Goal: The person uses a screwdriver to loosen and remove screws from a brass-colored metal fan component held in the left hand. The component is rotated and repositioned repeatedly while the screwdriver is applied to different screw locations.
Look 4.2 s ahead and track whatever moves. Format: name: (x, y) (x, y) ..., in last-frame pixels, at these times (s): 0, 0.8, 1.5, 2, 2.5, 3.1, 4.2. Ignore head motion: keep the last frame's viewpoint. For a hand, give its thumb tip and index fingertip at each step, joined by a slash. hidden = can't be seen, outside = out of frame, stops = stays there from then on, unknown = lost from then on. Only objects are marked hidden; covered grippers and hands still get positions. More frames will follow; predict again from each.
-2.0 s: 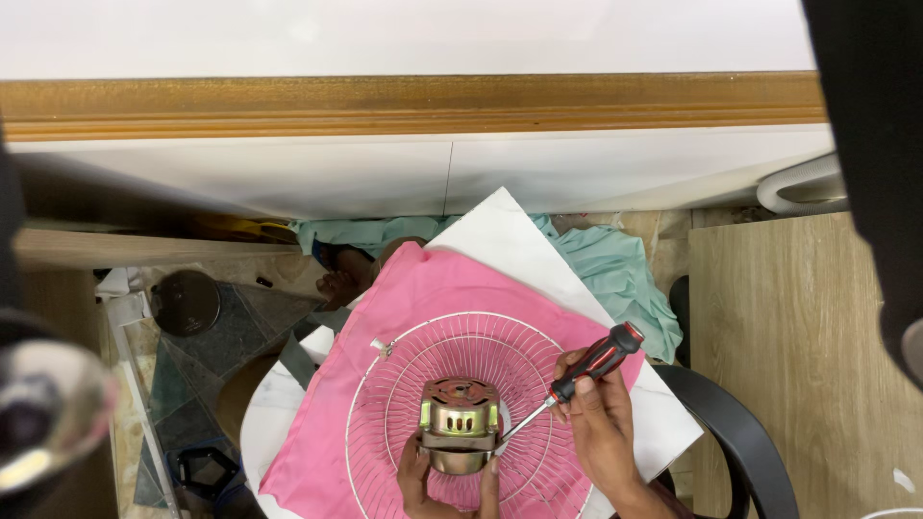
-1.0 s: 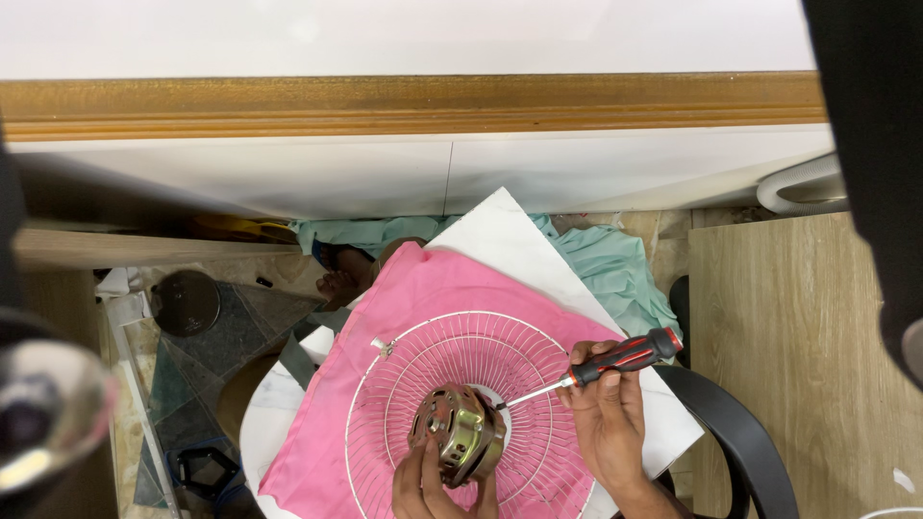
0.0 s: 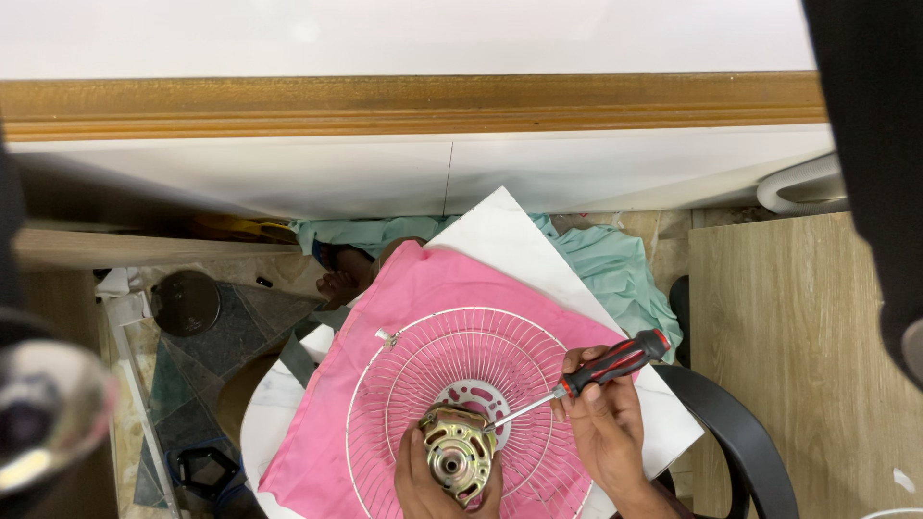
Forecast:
red and black screwdriver: (586, 378) (601, 401) (588, 444) (577, 451) (580, 455) (577, 474) (556, 443)
left hand: (491, 442)/(412, 432) (493, 448)/(436, 421) (492, 439)/(459, 423) stops
right hand: (592, 386)/(587, 357) (603, 412)/(598, 368) (575, 468)/(575, 412) (556, 474)/(555, 418) (559, 478)/(559, 421) (550, 489)/(551, 432) (535, 465)/(539, 414)

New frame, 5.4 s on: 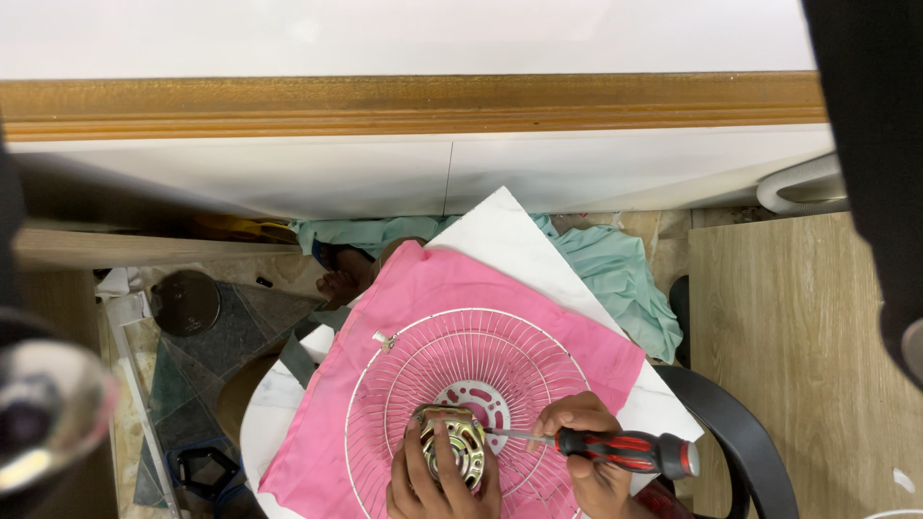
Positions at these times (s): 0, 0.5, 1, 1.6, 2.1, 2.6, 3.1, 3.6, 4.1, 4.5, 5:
red and black screwdriver: (596, 445) (589, 441) (590, 412) (564, 394) (566, 397) (566, 400) (565, 397) (568, 396) (571, 412) stops
left hand: (475, 441)/(436, 425) (476, 436)/(443, 425) (486, 432)/(416, 440) (469, 438)/(410, 448) (474, 429)/(407, 437) (474, 432)/(405, 438) (472, 433)/(405, 439) (472, 432)/(404, 439) (472, 427)/(409, 440) (473, 425)/(408, 439) (472, 431)/(401, 439)
right hand: (582, 469)/(567, 417) (564, 465)/(555, 412) (565, 433)/(557, 386) (537, 416)/(539, 384) (538, 416)/(544, 372) (539, 424)/(552, 374) (540, 426)/(548, 382) (548, 414)/(551, 372) (534, 433)/(551, 375) (528, 430)/(541, 384) (539, 426)/(551, 374)

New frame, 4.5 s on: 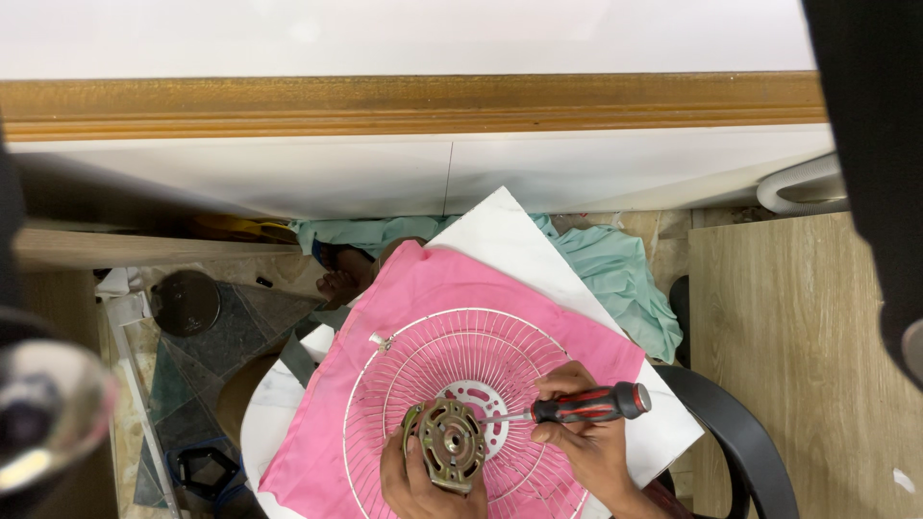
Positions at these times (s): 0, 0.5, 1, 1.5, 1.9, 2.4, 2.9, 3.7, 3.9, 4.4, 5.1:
brass-colored fan motor housing: (446, 445) (441, 445) (437, 447) (416, 451) (397, 440) (414, 450) (423, 450) (441, 436) (441, 436) (443, 438) (436, 445)
red and black screwdriver: (570, 409) (570, 403) (567, 392) (580, 391) (563, 392) (566, 392) (580, 403) (577, 433) (581, 432) (586, 430) (569, 400)
left hand: (473, 424)/(408, 438) (472, 430)/(401, 438) (468, 435)/(390, 443) (461, 441)/(367, 456) (442, 438)/(370, 435) (458, 440)/(393, 450) (462, 449)/(375, 443) (479, 434)/(404, 435) (482, 429)/(395, 436) (485, 441)/(395, 433) (464, 453)/(393, 448)
right hand: (528, 429)/(541, 383) (539, 425)/(551, 374) (540, 422)/(544, 371) (572, 397)/(565, 379) (566, 397)/(541, 384) (574, 395)/(549, 382) (589, 409)/(567, 388) (567, 459)/(557, 421) (575, 459)/(561, 420) (578, 457)/(564, 418) (554, 417)/(553, 383)

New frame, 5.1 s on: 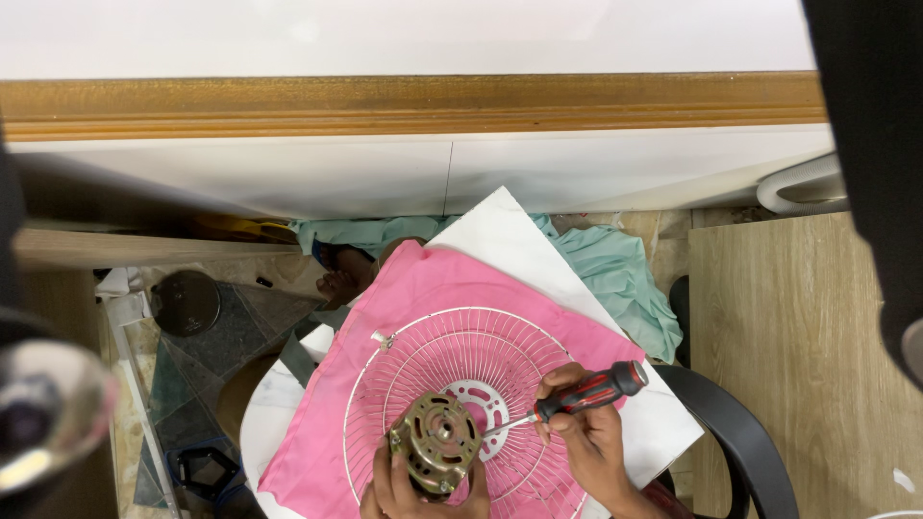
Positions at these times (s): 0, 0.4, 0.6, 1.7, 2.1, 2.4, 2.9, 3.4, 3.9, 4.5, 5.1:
brass-colored fan motor housing: (436, 445) (442, 430) stops
red and black screwdriver: (568, 401) (554, 385) (567, 378) (561, 379) (563, 378) (560, 378) (557, 376) (556, 380) (565, 379) stops
left hand: (464, 453)/(392, 448) (474, 443)/(405, 431) (474, 449)/(399, 429) (471, 453)/(394, 429) (471, 453)/(394, 429) (470, 452)/(398, 428) (471, 452)/(400, 428) (453, 444)/(404, 429) (457, 439)/(403, 431) (463, 450)/(402, 436) (460, 447)/(396, 433)
right hand: (554, 418)/(553, 384) (550, 394)/(549, 366) (567, 384)/(567, 358) (556, 385)/(561, 365) (558, 383)/(561, 366) (555, 385)/(560, 362) (552, 385)/(557, 360) (543, 396)/(551, 369) (555, 391)/(562, 368) stops

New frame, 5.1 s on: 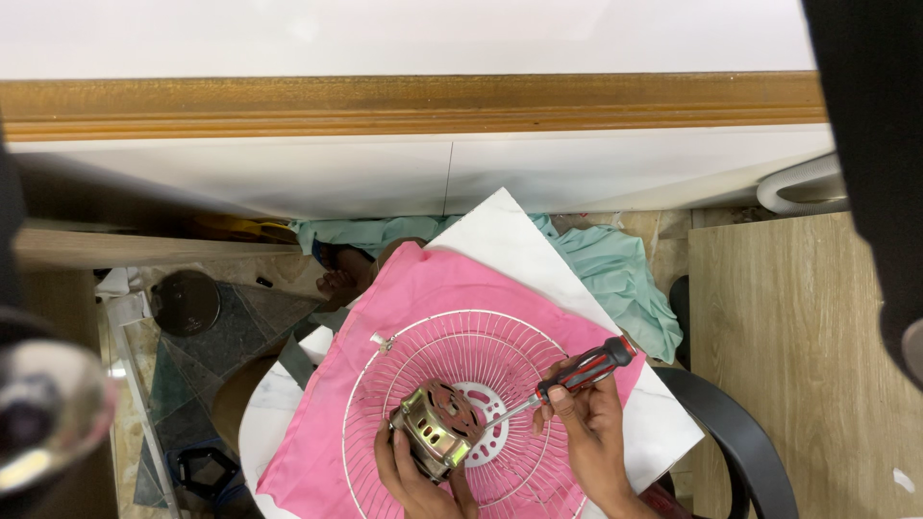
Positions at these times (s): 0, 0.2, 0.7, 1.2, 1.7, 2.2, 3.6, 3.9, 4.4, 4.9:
red and black screwdriver: (565, 379) (565, 379) (565, 378) (557, 375) (579, 375) (560, 376) (549, 375) (546, 375) (540, 371) (536, 372)
left hand: (458, 447)/(395, 433) (459, 448)/(396, 433) (460, 449)/(395, 432) (448, 445)/(403, 423) (461, 447)/(400, 429) (452, 447)/(387, 435) (444, 452)/(379, 436) (439, 448)/(381, 434) (447, 452)/(383, 434) (445, 456)/(380, 434)
right hand: (554, 390)/(560, 368) (553, 389)/(561, 370) (554, 388)/(559, 371) (543, 391)/(552, 369) (569, 384)/(572, 362) (549, 389)/(556, 364) (536, 391)/(543, 367) (533, 390)/(542, 366) (534, 386)/(535, 360) (534, 390)/(536, 355)

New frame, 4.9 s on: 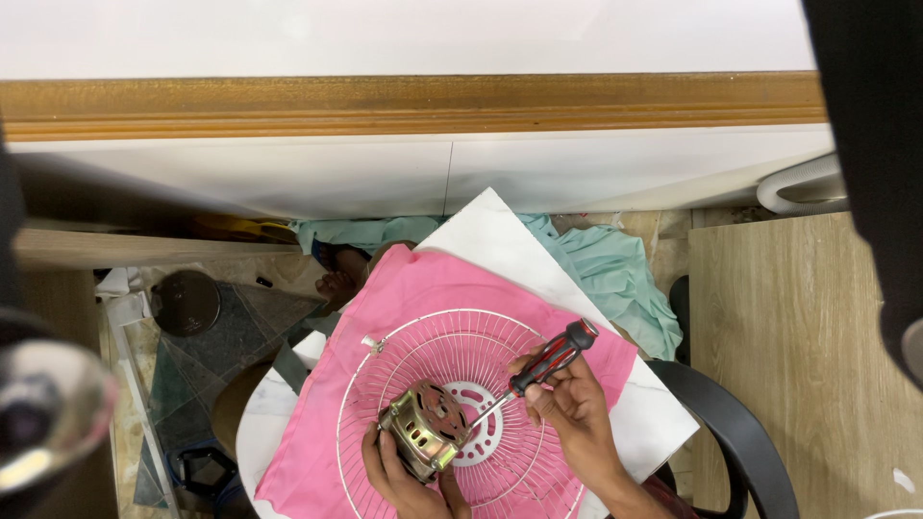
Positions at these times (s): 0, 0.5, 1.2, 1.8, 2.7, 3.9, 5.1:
brass-colored fan motor housing: (423, 428) (425, 427) (456, 417) (489, 409) (463, 416) (435, 430) (497, 402)
red and black screwdriver: (535, 372) (543, 375) (579, 378) (627, 400) (593, 385) (559, 385) (633, 401)
left hand: (444, 457)/(380, 435) (444, 457)/(383, 432) (465, 455)/(412, 416) (487, 448)/(455, 399) (469, 453)/(422, 414) (451, 463)/(391, 435) (494, 441)/(467, 389)
right hand: (533, 390)/(535, 355) (533, 397)/(536, 364) (575, 400)/(581, 368) (614, 405)/(618, 375) (587, 401)/(591, 361) (557, 408)/(551, 369) (621, 412)/(625, 371)

